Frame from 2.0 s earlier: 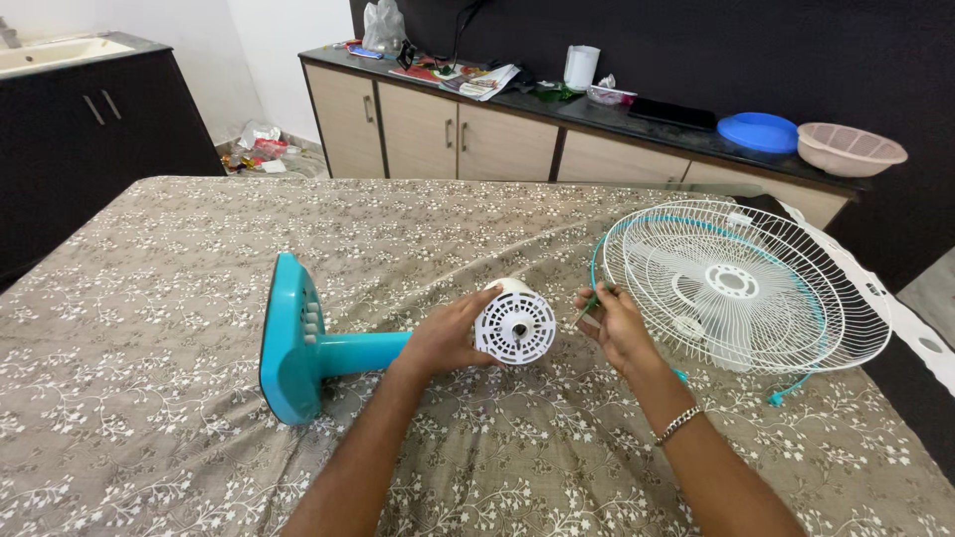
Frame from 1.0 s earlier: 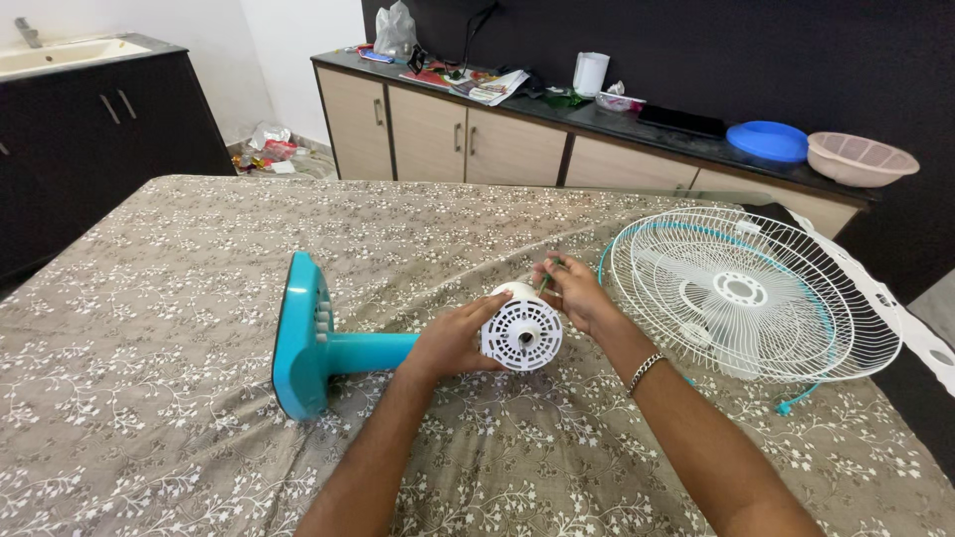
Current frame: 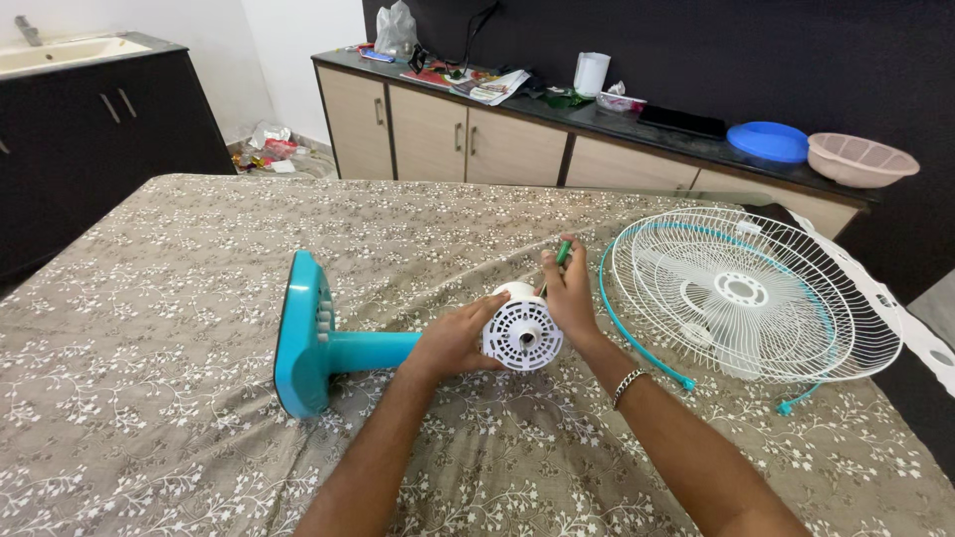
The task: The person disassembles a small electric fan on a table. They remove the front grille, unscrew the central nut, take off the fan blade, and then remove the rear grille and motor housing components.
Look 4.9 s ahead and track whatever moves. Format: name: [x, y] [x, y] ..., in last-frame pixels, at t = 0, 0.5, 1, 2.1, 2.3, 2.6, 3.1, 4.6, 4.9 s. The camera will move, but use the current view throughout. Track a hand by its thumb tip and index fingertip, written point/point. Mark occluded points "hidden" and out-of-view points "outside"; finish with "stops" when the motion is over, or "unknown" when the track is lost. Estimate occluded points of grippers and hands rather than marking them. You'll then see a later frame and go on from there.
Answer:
teal table fan body with white motor: [382, 351] [379, 348] [379, 349] [380, 342] [380, 341] [383, 340] [382, 342] [380, 370] [380, 370]
round white vented motor cover: [524, 336] [522, 338] [524, 338] [518, 320] [516, 318] [518, 317] [523, 324] [521, 323] [520, 303]
green-handled screwdriver: [557, 264] [554, 258] [574, 283] [560, 318] [560, 318] [577, 302] [581, 305] [568, 324] [561, 346]
left hand: [502, 373]/[507, 294] [499, 370]/[503, 297] [504, 374]/[507, 297] [517, 362]/[505, 287] [513, 363]/[505, 286] [510, 363]/[509, 282] [518, 366]/[517, 291] [513, 373]/[510, 287] [529, 363]/[505, 270]
right hand: [547, 254]/[558, 238] [548, 250]/[548, 241] [585, 257]/[577, 269] [570, 301]/[556, 310] [569, 298]/[558, 306] [572, 290]/[571, 287] [589, 289]/[578, 295] [560, 323]/[556, 309] [561, 349]/[555, 326]

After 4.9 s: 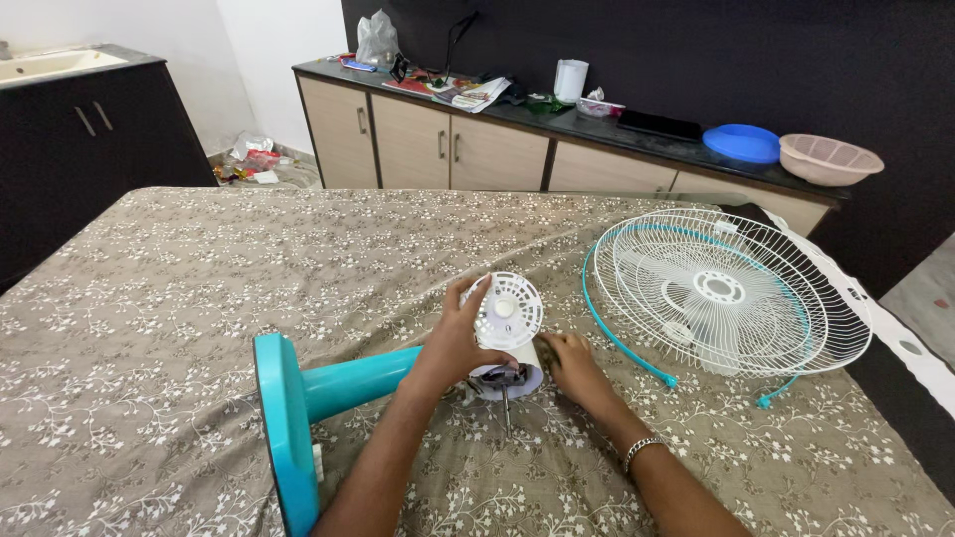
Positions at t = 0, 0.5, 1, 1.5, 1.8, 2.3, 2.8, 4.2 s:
round white vented motor cover: [504, 310] [529, 306] [536, 318] stops
left hand: [514, 369]/[488, 278] [522, 319]/[509, 267] [524, 325]/[514, 304] [529, 339]/[525, 323] [523, 339]/[524, 328] [516, 340]/[523, 326] [514, 336]/[523, 320] [509, 331]/[505, 302]
right hand: [548, 354]/[542, 332] [548, 313]/[542, 308] [551, 325]/[551, 312] [541, 349]/[542, 329] [539, 348]/[540, 325] [527, 344]/[533, 331] [533, 333]/[532, 320] [553, 308]/[551, 286]

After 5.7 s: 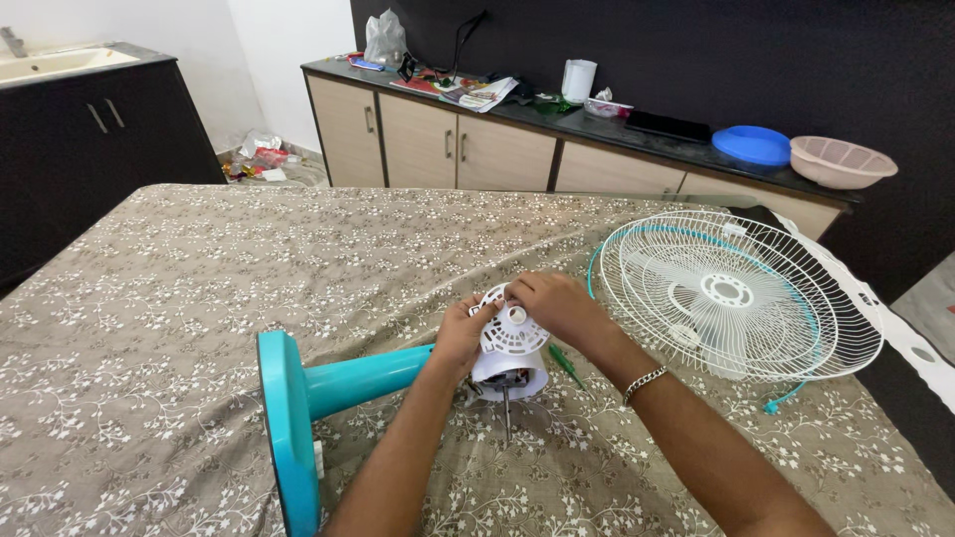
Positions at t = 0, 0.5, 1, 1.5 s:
right hand: [519, 308]/[514, 295] [523, 312]/[523, 297] [579, 303]/[587, 301] [607, 344]/[610, 341]

